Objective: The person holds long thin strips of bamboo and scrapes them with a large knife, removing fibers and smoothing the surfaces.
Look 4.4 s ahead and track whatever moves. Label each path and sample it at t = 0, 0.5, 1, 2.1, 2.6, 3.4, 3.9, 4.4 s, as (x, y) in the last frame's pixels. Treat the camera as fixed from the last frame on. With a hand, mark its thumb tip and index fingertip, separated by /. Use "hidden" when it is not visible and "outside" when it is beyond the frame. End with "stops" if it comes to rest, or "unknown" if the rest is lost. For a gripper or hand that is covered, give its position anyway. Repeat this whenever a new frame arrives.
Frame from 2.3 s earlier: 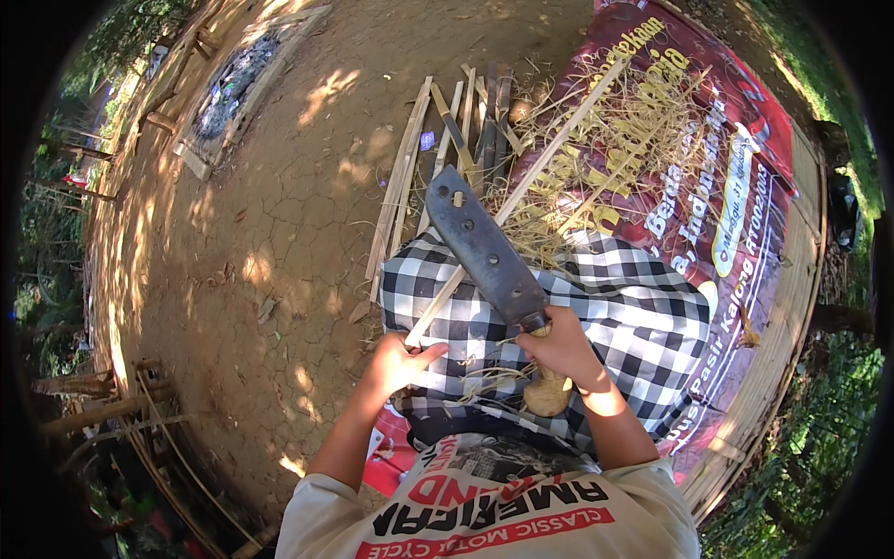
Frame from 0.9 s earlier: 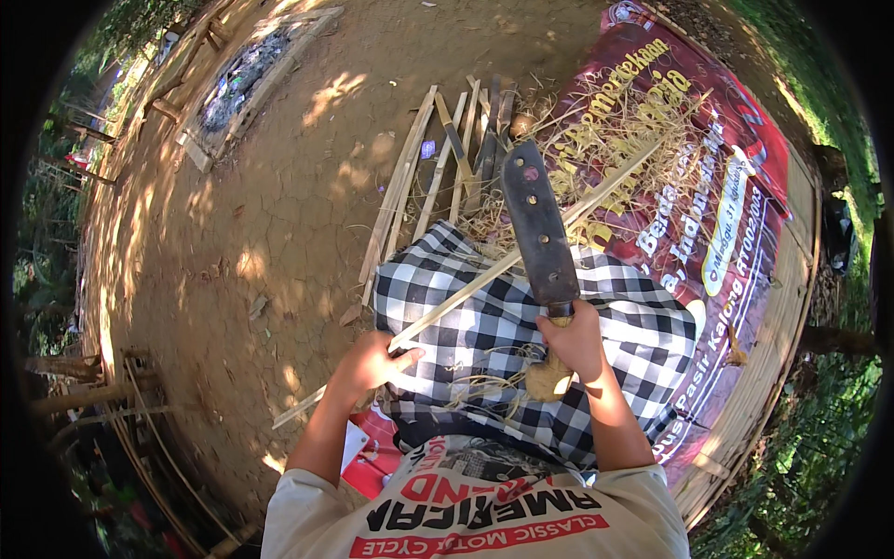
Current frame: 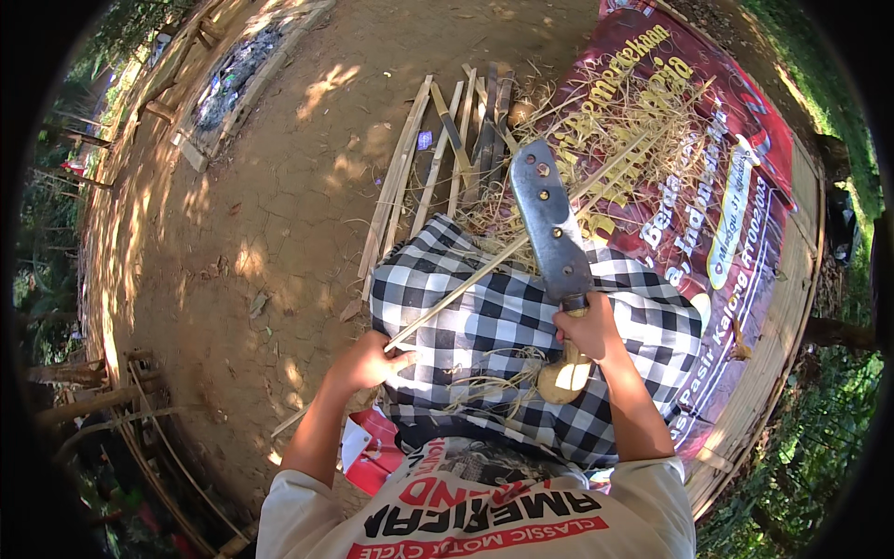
large knife with wooden handle: (557, 252) (570, 237) (533, 249) (501, 268) (502, 245) (487, 262) (441, 298) (419, 318)
long thin bamboo strip: (492, 264) (490, 258) (494, 253) (480, 257) (477, 254) (466, 260) (463, 259) (444, 263)
right hand: (558, 313)/(562, 310) (562, 311)/(565, 308) (553, 317)/(558, 314) (528, 324)/(531, 319) (515, 319)/(519, 312) (506, 330)/(515, 321) (504, 350)/(507, 323) (484, 338)/(484, 324)

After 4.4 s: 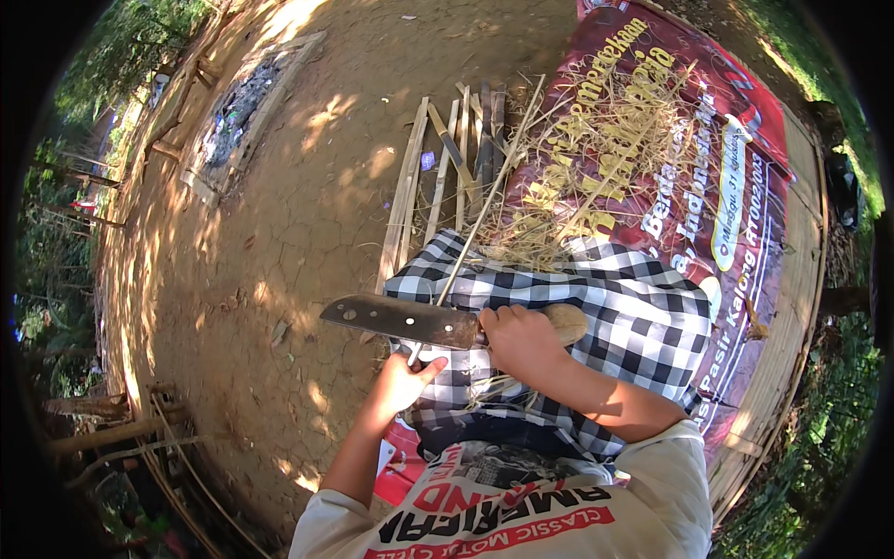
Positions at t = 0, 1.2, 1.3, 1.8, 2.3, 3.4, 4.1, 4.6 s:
large knife with wooden handle: (433, 326) (478, 237) (447, 277) (571, 160) (596, 172) (582, 167) (570, 166) (670, 180)
long thin bamboo strip: (454, 274) (449, 271) (447, 269) (442, 273) (452, 264) (123, 238) (374, 273) (526, 272)
left hand: (443, 367)/(431, 366) (445, 369)/(428, 378) (443, 370)/(421, 377) (442, 369)/(421, 375) (442, 363)/(421, 376) (125, 233)/(150, 264) (350, 251)/(373, 215) (532, 259)/(526, 224)
right hand: (497, 341)/(495, 327) (532, 263)/(534, 256) (508, 284)/(509, 277) (600, 207)/(604, 204) (604, 222)/(609, 214) (604, 226)/(610, 211) (554, 246)/(562, 234) (603, 215)/(615, 213)

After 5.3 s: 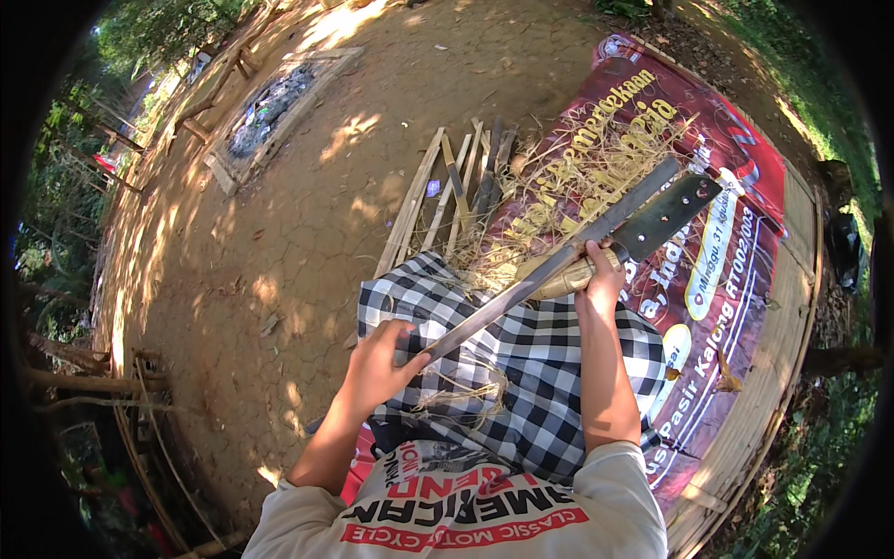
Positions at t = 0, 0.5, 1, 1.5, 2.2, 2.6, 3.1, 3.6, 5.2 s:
large knife with wooden handle: (643, 235) (636, 232) (631, 207) (445, 297) (528, 253) (489, 262) (608, 198) (477, 257) (569, 200)
long thin bamboo strip: (500, 305) (508, 296) (473, 296) (454, 294) (463, 296) (465, 284) (470, 279) (460, 281) (448, 278)
left hand: (428, 363)/(412, 337) (390, 397)/(375, 390) (387, 385)/(375, 395) (381, 387)/(370, 405) (385, 386)/(373, 403) (388, 379)/(373, 400) (385, 378)/(369, 398) (382, 377)/(368, 397) (366, 411)/(360, 427)
right hand: (589, 244)/(601, 241) (585, 243)/(596, 242) (572, 249)/(578, 239) (499, 315)/(499, 298) (571, 278)/(576, 266) (539, 298)/(540, 284) (615, 248)/(623, 242) (532, 286)/(532, 272) (579, 257)/(585, 249)

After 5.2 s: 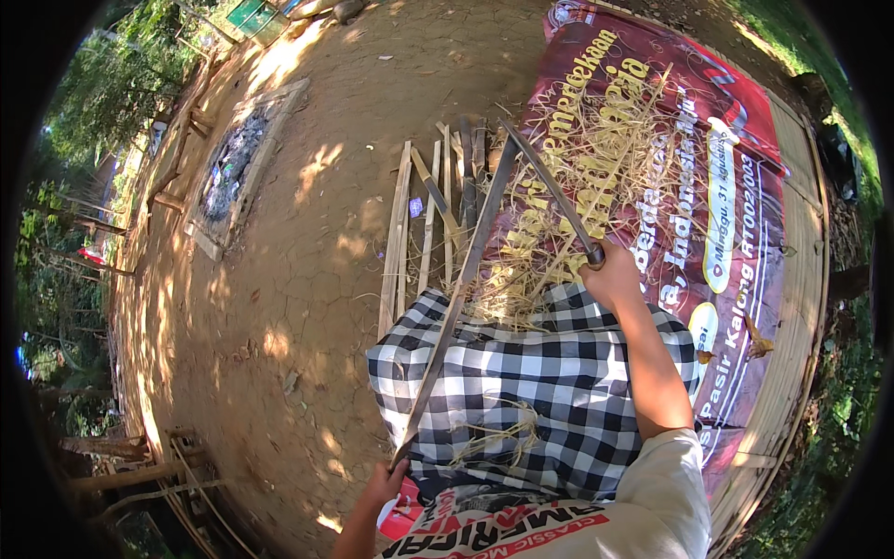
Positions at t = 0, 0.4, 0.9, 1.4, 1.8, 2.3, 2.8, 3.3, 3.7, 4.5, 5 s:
large knife with wooden handle: (563, 204) (545, 218) (474, 350) (514, 296) (467, 343) (476, 337) (504, 284) (526, 247) (522, 246) (550, 208) (615, 179)
long thin bamboo strip: (454, 307) (452, 313) (460, 318) (465, 324) (465, 322) (465, 315) (463, 313) (472, 308) (472, 306) (476, 299) (479, 297)
left hand: (405, 461)/(403, 477) (397, 443)/(395, 457) (406, 457)/(401, 466) (415, 451)/(411, 462) (417, 450)/(411, 459) (416, 448)/(408, 459) (415, 446)/(408, 459) (421, 441)/(412, 455) (417, 444)/(411, 456) (415, 444)/(407, 456) (413, 442)/(403, 456)
right hand: (588, 266)/(591, 255) (575, 274)/(579, 260) (533, 344)/(529, 328) (569, 298)/(573, 282) (528, 330)/(528, 316) (535, 323)/(535, 307) (559, 288)/(559, 275) (578, 266)/(582, 253) (576, 260)/(582, 251) (594, 246)/(600, 235) (638, 226)/(648, 216)

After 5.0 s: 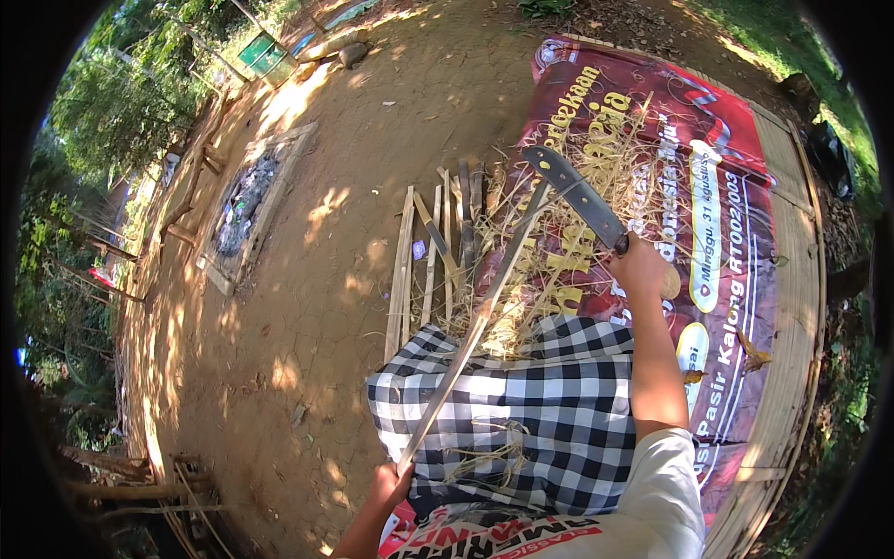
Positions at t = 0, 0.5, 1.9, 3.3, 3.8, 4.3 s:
large knife with wooden handle: (594, 212) (597, 227) (505, 282) (504, 271) (449, 351) (511, 330)
long thin bamboo strip: (474, 331) (476, 321) (463, 351) (460, 350) (454, 372) (474, 384)
left hand: (412, 466)/(403, 481) (412, 464)/(405, 477) (403, 473)/(398, 480) (413, 462)/(409, 479) (426, 449)/(421, 465) (426, 452)/(407, 460)
right hand: (618, 255)/(628, 244) (587, 266)/(590, 270) (554, 307)/(557, 295) (543, 313)/(546, 299) (503, 369)/(503, 353) (528, 402)/(524, 385)

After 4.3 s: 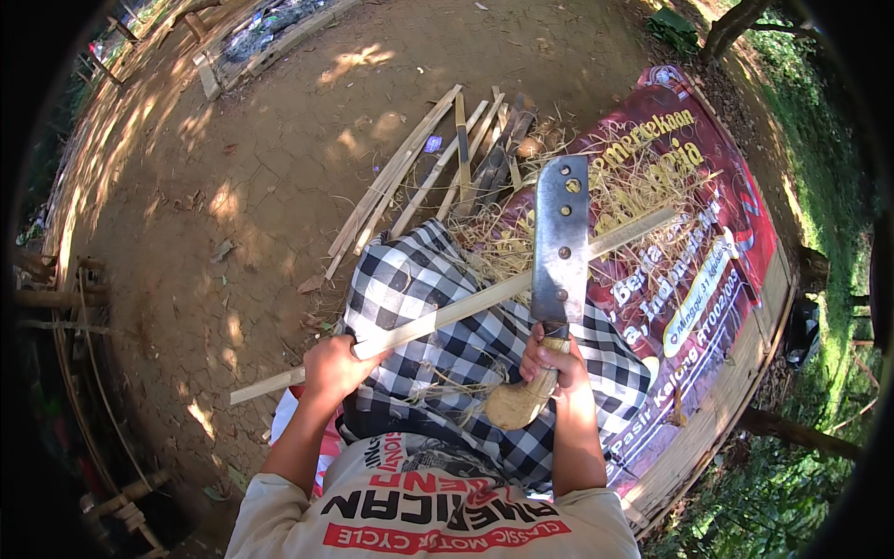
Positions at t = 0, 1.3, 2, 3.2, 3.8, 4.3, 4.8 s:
large knife with wooden handle: (559, 277) (561, 276) (544, 293) (506, 297) (532, 284) (514, 289) (494, 298)
long thin bamboo strip: (468, 305) (489, 300) (478, 311) (476, 316) (474, 309) stops
right hand: (540, 352)/(540, 334) (535, 348)/(547, 341) (522, 367)/(532, 360) (502, 376)/(509, 370) (507, 361)/(514, 358) (493, 370)/(502, 362) (491, 373)/(499, 370)

